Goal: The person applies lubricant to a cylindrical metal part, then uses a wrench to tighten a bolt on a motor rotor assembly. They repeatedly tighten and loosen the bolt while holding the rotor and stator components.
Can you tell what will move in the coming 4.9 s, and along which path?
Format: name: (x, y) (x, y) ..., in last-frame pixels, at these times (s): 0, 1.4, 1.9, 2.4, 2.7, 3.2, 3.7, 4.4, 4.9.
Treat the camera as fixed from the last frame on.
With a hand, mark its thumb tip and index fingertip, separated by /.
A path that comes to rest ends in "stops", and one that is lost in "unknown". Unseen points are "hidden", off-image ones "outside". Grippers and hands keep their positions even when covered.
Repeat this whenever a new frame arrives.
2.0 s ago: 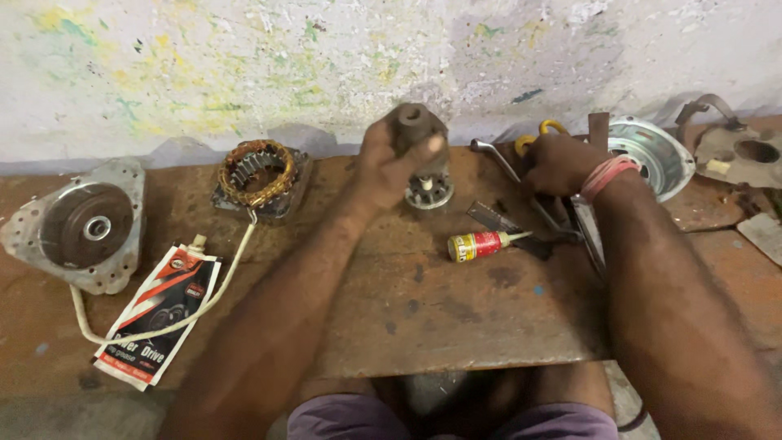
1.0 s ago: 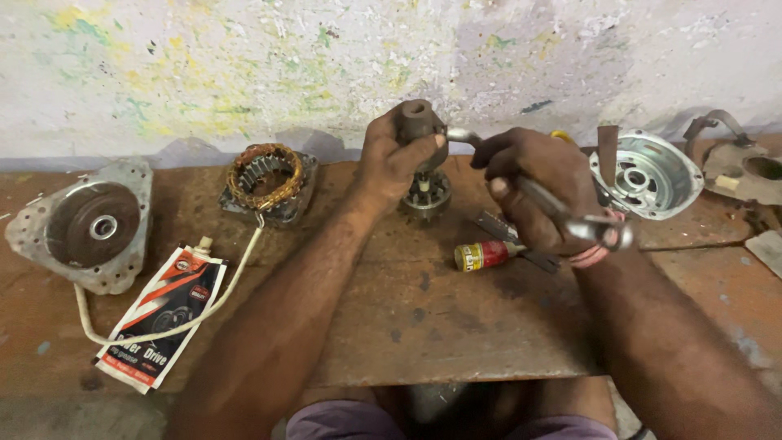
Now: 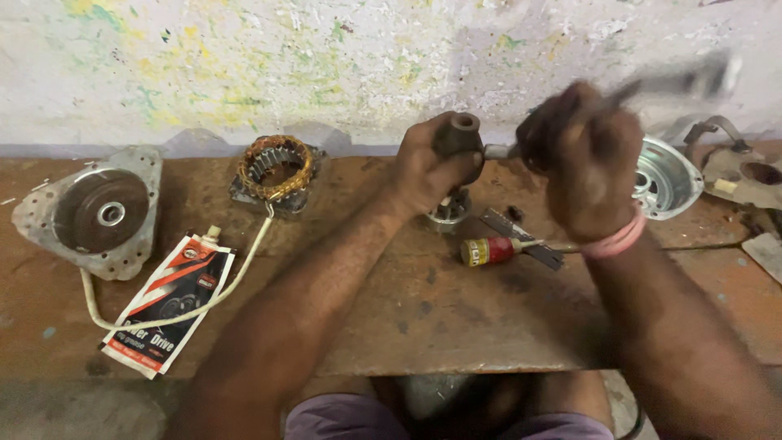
cylindrical metal coupling with flange and bolt: (461, 138) (406, 125) (410, 128) (419, 126) (406, 130) (385, 121) (385, 118) (417, 113) (426, 121)
motor rotor with shaft: (448, 208) (441, 191) (461, 189) (472, 198) (474, 178) (474, 181) (474, 176) (472, 182) (470, 196)
offset ring wrench: (605, 108) (572, 205) stops
left hand: (477, 161)/(479, 138) (403, 104)/(415, 112) (402, 108)/(417, 112) (411, 114)/(434, 110) (440, 135)/(414, 104) (413, 118)/(411, 109) (399, 114)/(414, 106) (426, 130)/(434, 117) (433, 130)/(444, 125)
right hand: (578, 115)/(544, 142) (487, 192)/(480, 153) (447, 220)/(461, 160) (491, 204)/(453, 190) (458, 210)/(468, 156) (460, 209)/(467, 156) (465, 201)/(483, 135) (446, 211)/(478, 134) (449, 220)/(463, 138)

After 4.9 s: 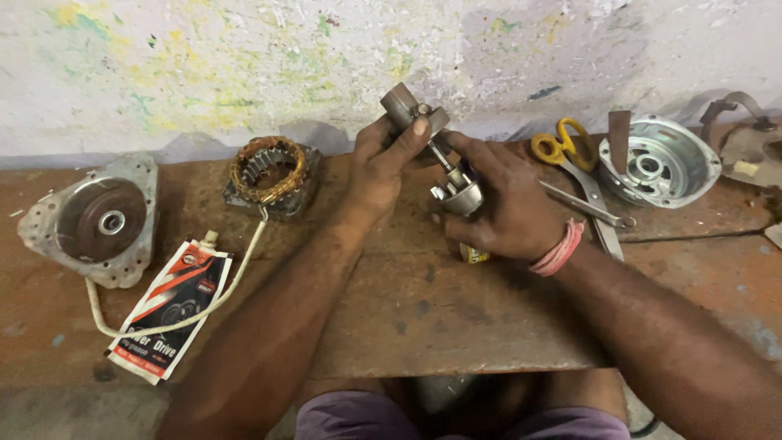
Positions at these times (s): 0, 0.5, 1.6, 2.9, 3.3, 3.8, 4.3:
cylindrical metal coupling with flange and bolt: (412, 115) (402, 107) (403, 114) (400, 111) (400, 111) (397, 110) (383, 122)
left hand: (418, 124)/(433, 117) (416, 117)/(426, 112) (400, 124)/(421, 117) (397, 134)/(416, 101) (396, 132)/(417, 102) (373, 110)/(411, 102) (339, 95)/(401, 114)
right hand: (439, 218)/(449, 131) (446, 216)/(442, 133) (452, 210)/(461, 122) (441, 206)/(457, 122) (441, 206)/(456, 124) (444, 205)/(467, 115) (446, 221)/(448, 162)

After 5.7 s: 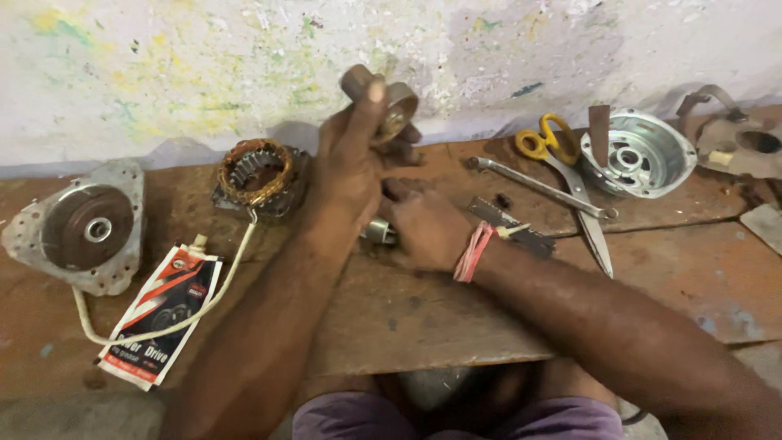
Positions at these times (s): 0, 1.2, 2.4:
cylindrical metal coupling with flange and bolt: (382, 104) (426, 146) (435, 169)
offset ring wrench: (542, 188) (538, 96) (539, 100)
left hand: (370, 92)/(404, 107) (445, 181)/(430, 119) (454, 185)/(451, 130)
right hand: (377, 249)/(367, 198) (540, 81)/(525, 95) (544, 90)/(522, 99)

